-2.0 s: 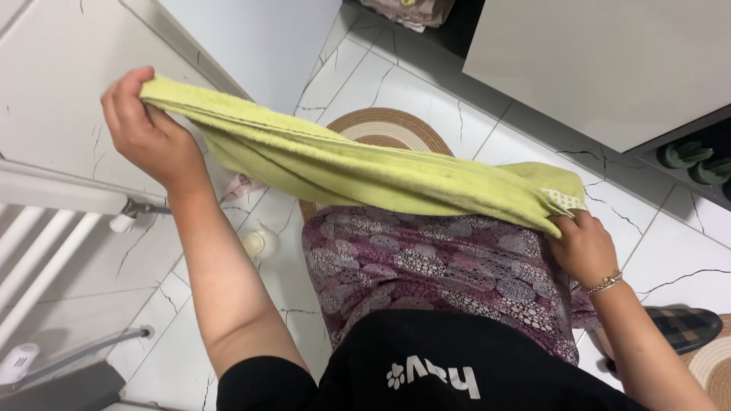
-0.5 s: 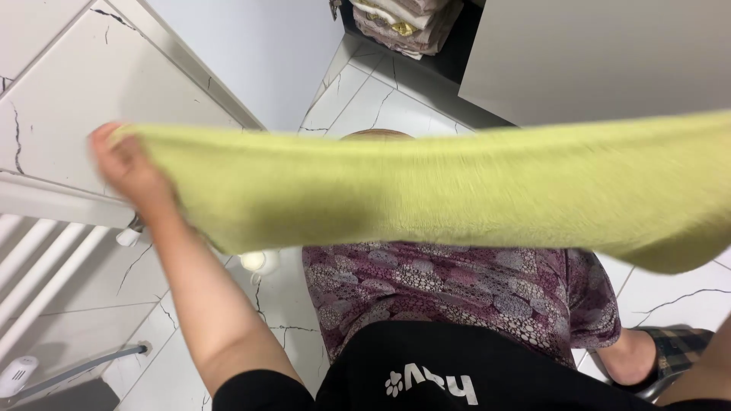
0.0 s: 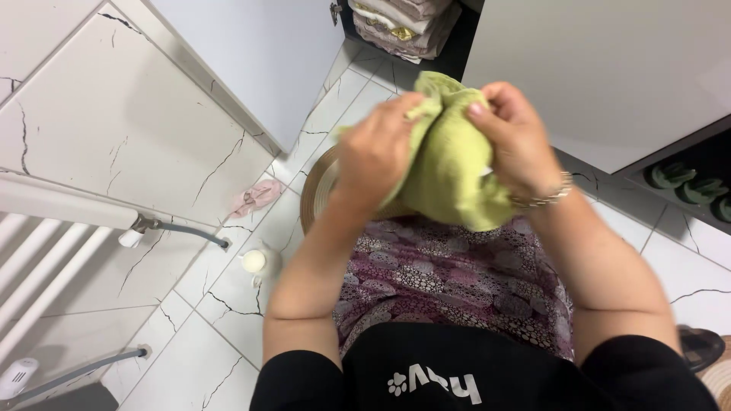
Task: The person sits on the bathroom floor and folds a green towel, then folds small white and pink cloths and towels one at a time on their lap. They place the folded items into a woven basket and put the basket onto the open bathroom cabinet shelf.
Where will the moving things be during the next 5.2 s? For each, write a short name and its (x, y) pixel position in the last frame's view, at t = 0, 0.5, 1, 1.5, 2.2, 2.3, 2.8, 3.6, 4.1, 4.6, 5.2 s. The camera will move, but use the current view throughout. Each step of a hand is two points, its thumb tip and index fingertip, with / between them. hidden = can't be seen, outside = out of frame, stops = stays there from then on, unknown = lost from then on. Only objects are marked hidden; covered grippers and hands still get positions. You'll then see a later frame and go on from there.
green towel: (448, 154) (421, 173) (396, 156) (408, 118) (401, 187) (401, 183) (401, 164) (405, 178) (404, 166) (390, 153) (377, 114)
left hand: (406, 115)/(412, 95) (424, 138)/(415, 94) (370, 121)/(374, 89) (303, 99)/(306, 74) (325, 213)/(337, 211) (324, 200)/(334, 195) (346, 171)/(331, 170) (350, 180)/(337, 181) (370, 170)/(347, 150) (390, 154)/(391, 106) (351, 127)/(339, 73)
right hand: (475, 105)/(476, 104) (443, 125)/(451, 94) (471, 164)/(477, 138) (508, 107)/(516, 91) (471, 218)/(461, 208) (470, 203)/(463, 195) (450, 166)/(470, 161) (458, 164)/(475, 173) (444, 157)/(458, 156) (416, 156)/(400, 103) (422, 121)/(421, 86)

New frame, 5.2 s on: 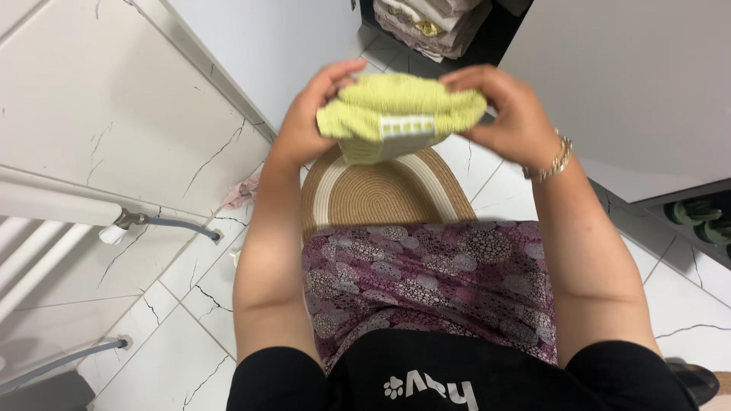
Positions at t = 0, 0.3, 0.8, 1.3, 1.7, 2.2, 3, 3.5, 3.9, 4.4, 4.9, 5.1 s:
green towel: (400, 116) (403, 183) (411, 179) (401, 164) (405, 170) (404, 169) (397, 149) (380, 136) (412, 112) (549, 7) (518, 28) (511, 27)
glossy white cabinet door: (623, 89) (623, 89) (623, 89) (623, 89) (623, 89) (623, 89) (623, 89) (602, 82) (615, 201) (616, 205) (610, 183) (615, 185)
left hand: (370, 128)/(363, 69) (388, 226)/(398, 206) (389, 191)/(388, 158) (392, 169)/(370, 156) (394, 169)/(382, 155) (385, 162)/(375, 169) (375, 157)/(383, 159) (364, 147)/(364, 151) (391, 114)/(390, 106) (502, 7)/outside (515, 67)/(545, 44) (507, 63)/(532, 42)
right hand: (447, 128)/(450, 90) (438, 221)/(429, 216) (443, 182)/(441, 160) (414, 181)/(429, 166) (427, 185)/(437, 185) (422, 163)/(430, 169) (438, 100)/(469, 67) (445, 153)/(449, 134) (444, 240)/(450, 216) (444, 236)/(455, 218) (445, 215)/(457, 203) (445, 217)/(456, 204)

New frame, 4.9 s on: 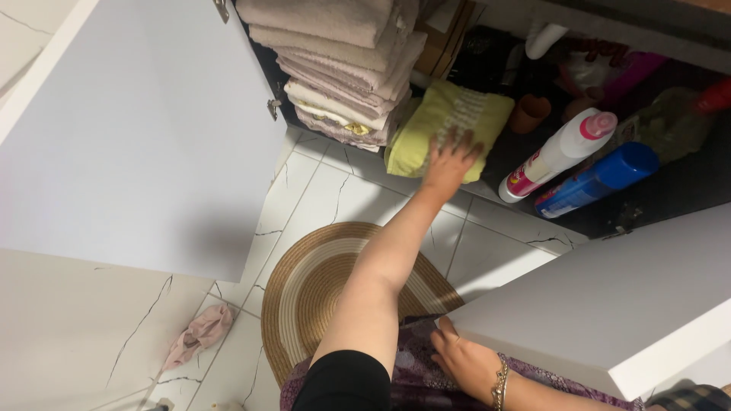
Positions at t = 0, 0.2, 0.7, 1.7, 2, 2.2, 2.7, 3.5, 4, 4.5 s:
green towel: (450, 128) (443, 126) (429, 137) (429, 137) (430, 128) (431, 128) (443, 163) stops
glossy white cabinet door: (605, 303) (613, 308) (577, 181) (575, 157) (570, 152) (566, 154) (614, 142) stops
left hand: (459, 164)/(482, 142) (449, 159)/(469, 139) (362, 251)/(348, 226) (394, 182)/(382, 170) (414, 154)/(401, 155) (409, 155)/(403, 159) (385, 221)/(375, 209) (486, 317)/(494, 303) (520, 337)/(524, 324) (535, 343)/(537, 332)
right hand: (436, 355)/(444, 335) (437, 360)/(444, 340) (413, 247)/(415, 233) (421, 195)/(427, 170) (420, 196)/(426, 167) (417, 197)/(426, 155) (413, 228)/(421, 184) (496, 320)/(517, 279) outside outside

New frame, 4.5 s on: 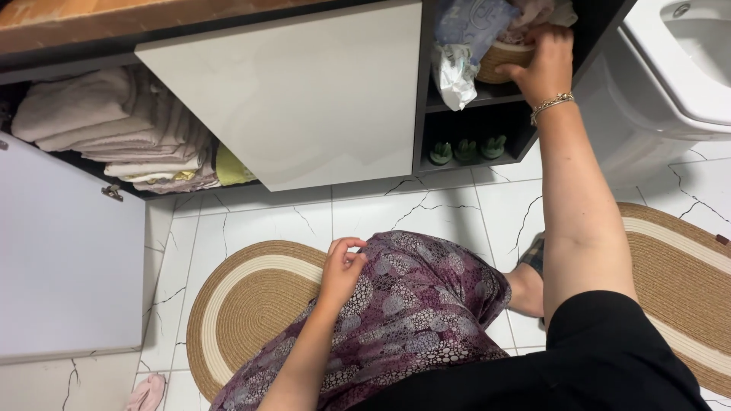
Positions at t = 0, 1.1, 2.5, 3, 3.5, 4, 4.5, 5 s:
oval woven basket: (511, 55) (492, 145) (345, 268) (384, 262) (422, 259) (397, 261) (404, 287) (379, 298)
crumpled white plastic packet: (455, 75) (455, 75) (488, 11) (454, 16) (436, 8) (430, 14) (453, 28) (453, 28)
pink lace-trimmed towel: (528, 16) (478, 151) (336, 289) (374, 285) (405, 283) (383, 281) (393, 302) (371, 315)
white embroidered towel: (562, 11) (528, 131) (361, 244) (407, 240) (443, 244) (415, 242) (425, 268) (399, 274)
left hand: (364, 256)/(364, 248) (420, 156)/(432, 149) (306, 287)/(311, 271) (333, 277)/(332, 252) (362, 267)/(358, 242) (344, 272)/(339, 252) (356, 291)/(349, 263) (336, 310)/(335, 287)
right hand: (500, 75)/(526, 48) (448, 227)/(477, 214) (498, 19)/(496, 0) (452, 26)/(459, 8) (432, 43)/(429, 13) (425, 32)/outside (454, 234)/(444, 218) (433, 235)/(422, 230)

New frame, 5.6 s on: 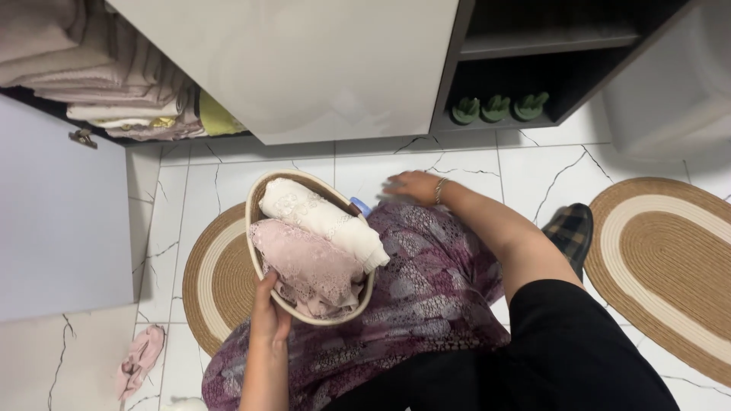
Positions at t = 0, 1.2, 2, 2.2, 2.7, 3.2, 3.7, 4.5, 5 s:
oval woven basket: (311, 248) (270, 242) (381, 234) (438, 243) (382, 249) (355, 255) (224, 290) (128, 306) (173, 276)
flat blue packet: (361, 207) hidden (551, 73) outside outside outside outside hidden hidden
pink lace-trimmed towel: (306, 265) (282, 270) (357, 263) (383, 269) (358, 265) (350, 268) (326, 270) (278, 251) (264, 245)
white embroidered towel: (326, 219) (302, 227) (386, 221) (413, 230) (385, 222) (376, 226) (356, 221) (301, 215) (304, 216)
left hand: (276, 275)/(275, 266) (249, 283)/(258, 271) (323, 259)/(324, 234) (342, 263)/(337, 234) (325, 267)/(315, 237) (317, 269)/(308, 238) (299, 270)/(289, 239) (268, 250)/(260, 240) (305, 234)/(259, 231)
right hand: (401, 201)/(381, 192) (340, 227)/(327, 216) (551, 93)/(574, 58) (549, 19)/outside (495, 24)/(514, 0) (527, 20)/outside (424, 142)/(417, 136) (324, 203)/(320, 193) (332, 210)/(329, 198)

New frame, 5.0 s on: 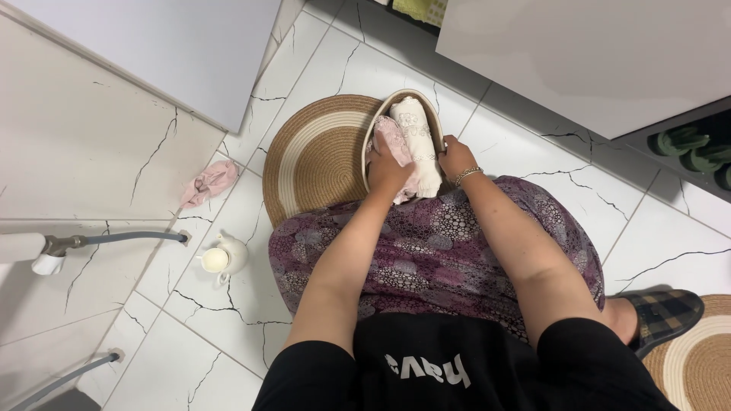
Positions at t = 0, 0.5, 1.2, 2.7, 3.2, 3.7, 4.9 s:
oval woven basket: (403, 143) (412, 152) (397, 172) stops
pink lace-trimmed towel: (392, 151) (366, 146) (318, 164) (309, 191) stops
white embroidered towel: (417, 143) (417, 143) (408, 147) (467, 139) (477, 186) (489, 191) (489, 227)
left hand: (413, 162)/(372, 130) (344, 147)/(323, 118) (302, 164)/(293, 145) (406, 186)/(398, 158) (456, 255)/(474, 254) (414, 204)/(403, 159) (448, 223)/(456, 172)
right hand: (442, 155)/(445, 141) (439, 153)/(442, 136) (413, 163)/(433, 135) (529, 148)/(494, 109) (530, 157)/(517, 99) (475, 193)/(463, 131) (506, 111)/(520, 107)

